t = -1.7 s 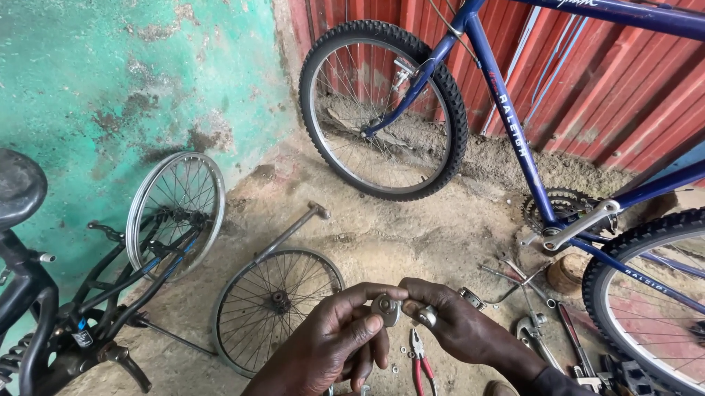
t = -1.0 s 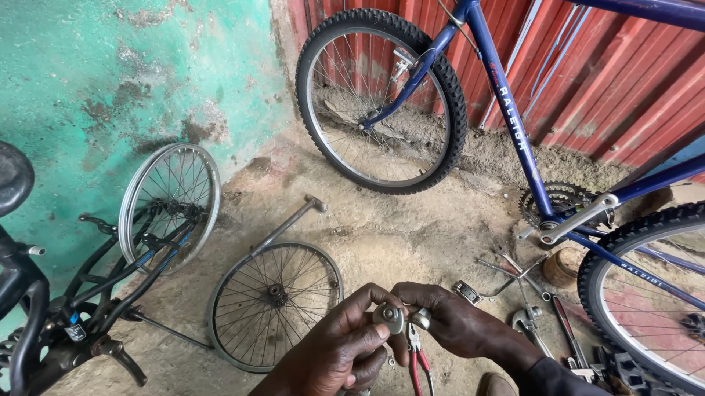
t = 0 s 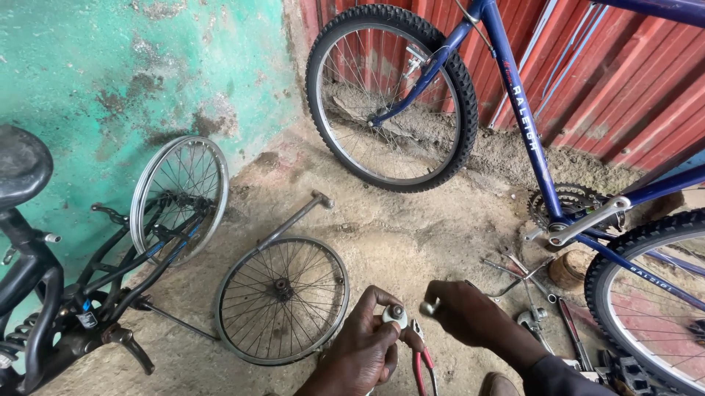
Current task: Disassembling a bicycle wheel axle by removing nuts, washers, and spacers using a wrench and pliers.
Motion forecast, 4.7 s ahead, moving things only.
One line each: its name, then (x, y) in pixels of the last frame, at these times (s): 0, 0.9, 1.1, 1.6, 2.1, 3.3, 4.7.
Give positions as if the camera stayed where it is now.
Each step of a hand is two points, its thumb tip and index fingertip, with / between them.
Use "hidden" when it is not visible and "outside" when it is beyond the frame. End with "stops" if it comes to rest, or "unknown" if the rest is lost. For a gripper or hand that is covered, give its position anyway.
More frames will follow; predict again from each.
threaded steel wheel axle: (395, 314) (388, 302) (389, 305) hidden hidden hidden (365, 386)
silver open-ended wrench: (390, 328) (383, 339) (386, 344) (379, 352) (374, 341) (353, 386) (344, 378)
offset ring spanner: (430, 309) (454, 335) (459, 336) (450, 314) (453, 318) (443, 353) (396, 382)
left hand: (398, 330)/(393, 309) (375, 302)/(392, 301) (367, 293)/(394, 306) (367, 296)/(386, 305) (373, 321)/(391, 339) (370, 339)/(385, 346) (362, 378)/(374, 366)
right hand: (427, 315)/(432, 310) (399, 304)/(413, 322) (404, 305)/(417, 325) (389, 306)/(406, 321) (384, 324)/(400, 324) (382, 340)/(396, 350) (376, 352)/(377, 355)

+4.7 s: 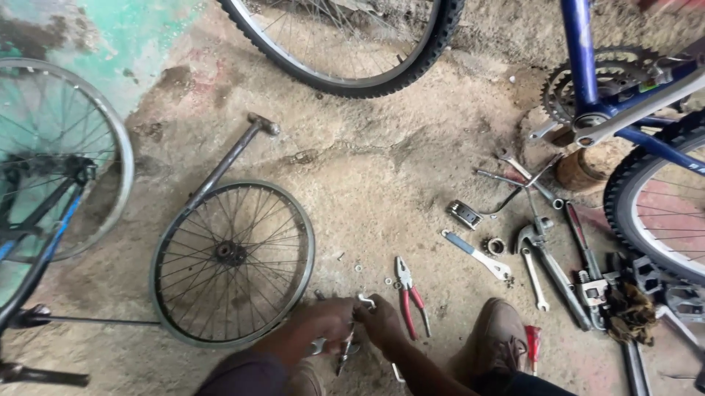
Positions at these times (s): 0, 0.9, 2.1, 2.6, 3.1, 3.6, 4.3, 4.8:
threaded steel wheel axle: (346, 348) (333, 327) stops
silver open-ended wrench: (321, 344) (325, 314) (338, 311) (336, 307) (339, 306) (337, 305) stops
offset ring spanner: (382, 335) (360, 301) (368, 301) (367, 302) (367, 301) (364, 297) stops
small dark axle nut: (342, 360) hidden (333, 348) stops
left hand: (341, 342)/(354, 321) (311, 318)/(322, 315) (325, 317)/(329, 311) (326, 316)/(321, 321) (326, 316)/(322, 320) (320, 316)/(321, 319) (335, 331)/(324, 315) (328, 330)/(330, 310)
right hand: (355, 307)/(357, 307) (339, 294)/(341, 295) (348, 291)/(341, 295) (345, 294)/(338, 295) stops

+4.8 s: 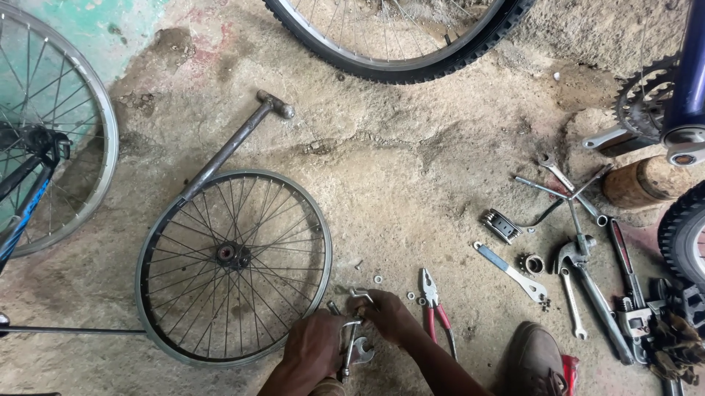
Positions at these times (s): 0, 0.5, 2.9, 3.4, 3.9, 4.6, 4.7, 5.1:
threaded steel wheel axle: (349, 349) (350, 345) (345, 346) (354, 359) (293, 284) (235, 372) (222, 395) outside
silver open-ended wrench: (349, 323) (352, 320) (345, 328) (348, 343) (199, 282) outside outside outside
offset ring spanner: (382, 315) (383, 316) (417, 324) (385, 322) (585, 287) outside outside outside
small dark axle nut: (345, 373) (344, 371) hidden hidden (380, 289) (364, 365) (369, 394) outside
left hand: (344, 351)/(347, 327) (328, 325)/(331, 324) (316, 328)/(312, 335) (338, 355)/(347, 345) (246, 292)/(248, 357) outside/(114, 346) outside/(95, 372) unknown
right hand: (361, 310)/(352, 309) (361, 309)/(355, 307) (403, 310)/(407, 330) (369, 321)/(369, 325) (545, 301)/(530, 313) outside outside outside

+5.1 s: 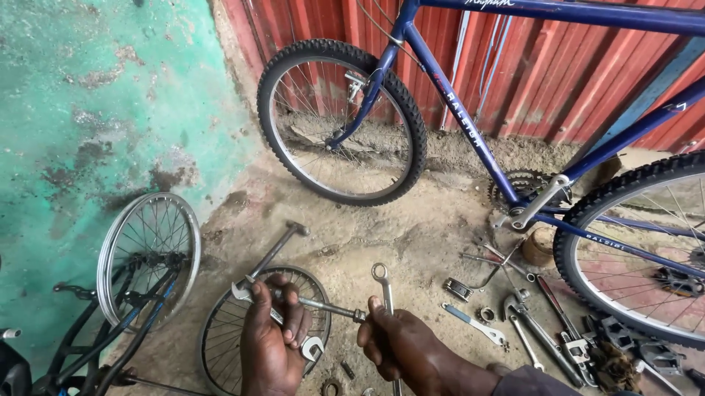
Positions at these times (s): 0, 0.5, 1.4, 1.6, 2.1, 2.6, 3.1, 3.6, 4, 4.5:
offset ring spanner: (390, 319) (396, 321) (384, 326) (387, 326) (393, 320) (391, 316) (382, 321) (381, 318) (384, 309) (369, 327)
left hand: (252, 286)/(285, 282) (253, 289)/(281, 287) (271, 289)/(284, 280) (269, 290)/(282, 285) (272, 290)/(295, 281) (264, 287)/(284, 297) (267, 286)/(289, 282) (266, 293)/(290, 270) (258, 291)/(271, 294) (257, 288)/(281, 277)
right hand: (378, 296)/(364, 344) (366, 322)/(371, 319) (362, 319)/(366, 343) (360, 327)/(366, 336) (366, 319)/(372, 326) (366, 320)/(374, 312) (371, 305)/(362, 343) (368, 306)/(366, 337) (358, 332)/(367, 310) (359, 302)/(356, 332)

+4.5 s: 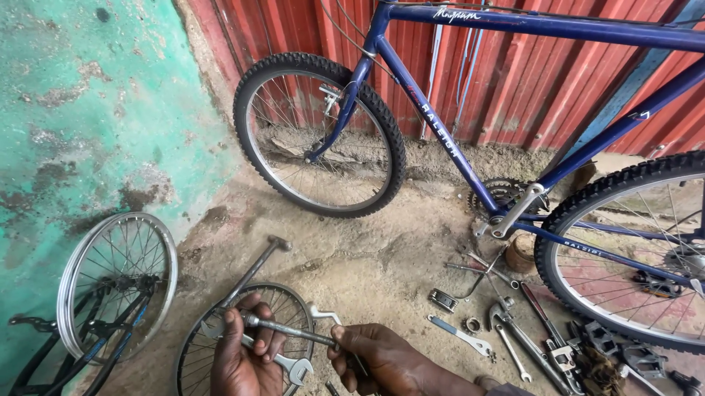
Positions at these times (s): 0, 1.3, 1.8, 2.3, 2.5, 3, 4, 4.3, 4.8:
threaded steel wheel axle: (289, 330) (322, 367) (300, 367) (259, 335) (271, 339) (304, 334) (343, 340) (320, 354) (334, 354)
silver open-ended wrench: (261, 350) (311, 388) (298, 372) (371, 384) (388, 387) (385, 384) (367, 368) stops
small dark axle nut: hidden outside (320, 378) (294, 358) (304, 367) hidden hidden hidden hidden
left hand: (231, 313)/(257, 300) (305, 351)/(315, 343) (296, 343)/(299, 338) (242, 324)/(244, 314) (254, 328)/(262, 318) (261, 316)/(278, 301) (352, 343)/(350, 350) (342, 350)/(344, 337) (348, 361)/(339, 336)
right hand: (339, 324)/(337, 356) outside (323, 375)/(309, 395) unknown

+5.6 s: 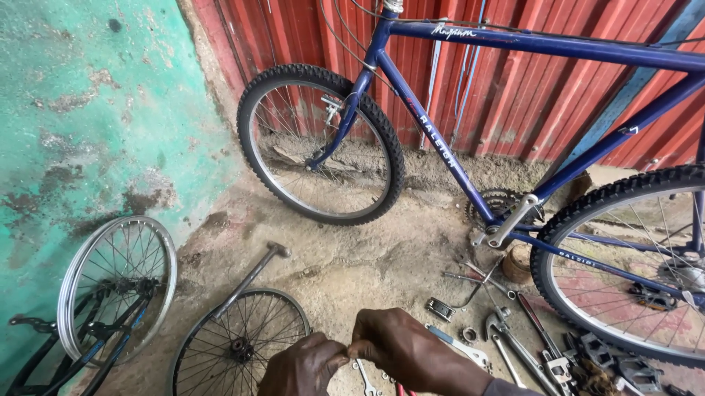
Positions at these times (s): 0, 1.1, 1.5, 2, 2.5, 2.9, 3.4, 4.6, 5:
threaded steel wheel axle: (336, 356) (330, 355) (327, 358) (325, 353) (337, 348) (339, 350) (329, 358) (302, 318) (325, 311)
small dark axle nut: hidden hidden (361, 340) (359, 341) (358, 337) hidden hidden (351, 289) hidden
left hand: (340, 355)/(337, 363) (341, 355)/(334, 357) (349, 362)/(333, 341) (343, 354)/(334, 359) (342, 354)/(342, 339) (340, 352)/(345, 357) (346, 361)/(333, 352) (330, 309)/(322, 308) (332, 314)/(329, 319)
right hand: (344, 351)/(366, 356) (358, 329)/(371, 357) (369, 353)/(365, 343) (356, 367)/(361, 335) (361, 345)/(363, 343) (365, 342)/(362, 341) (355, 346)/(360, 348) (368, 270)/(364, 302) (369, 307)/(368, 301)

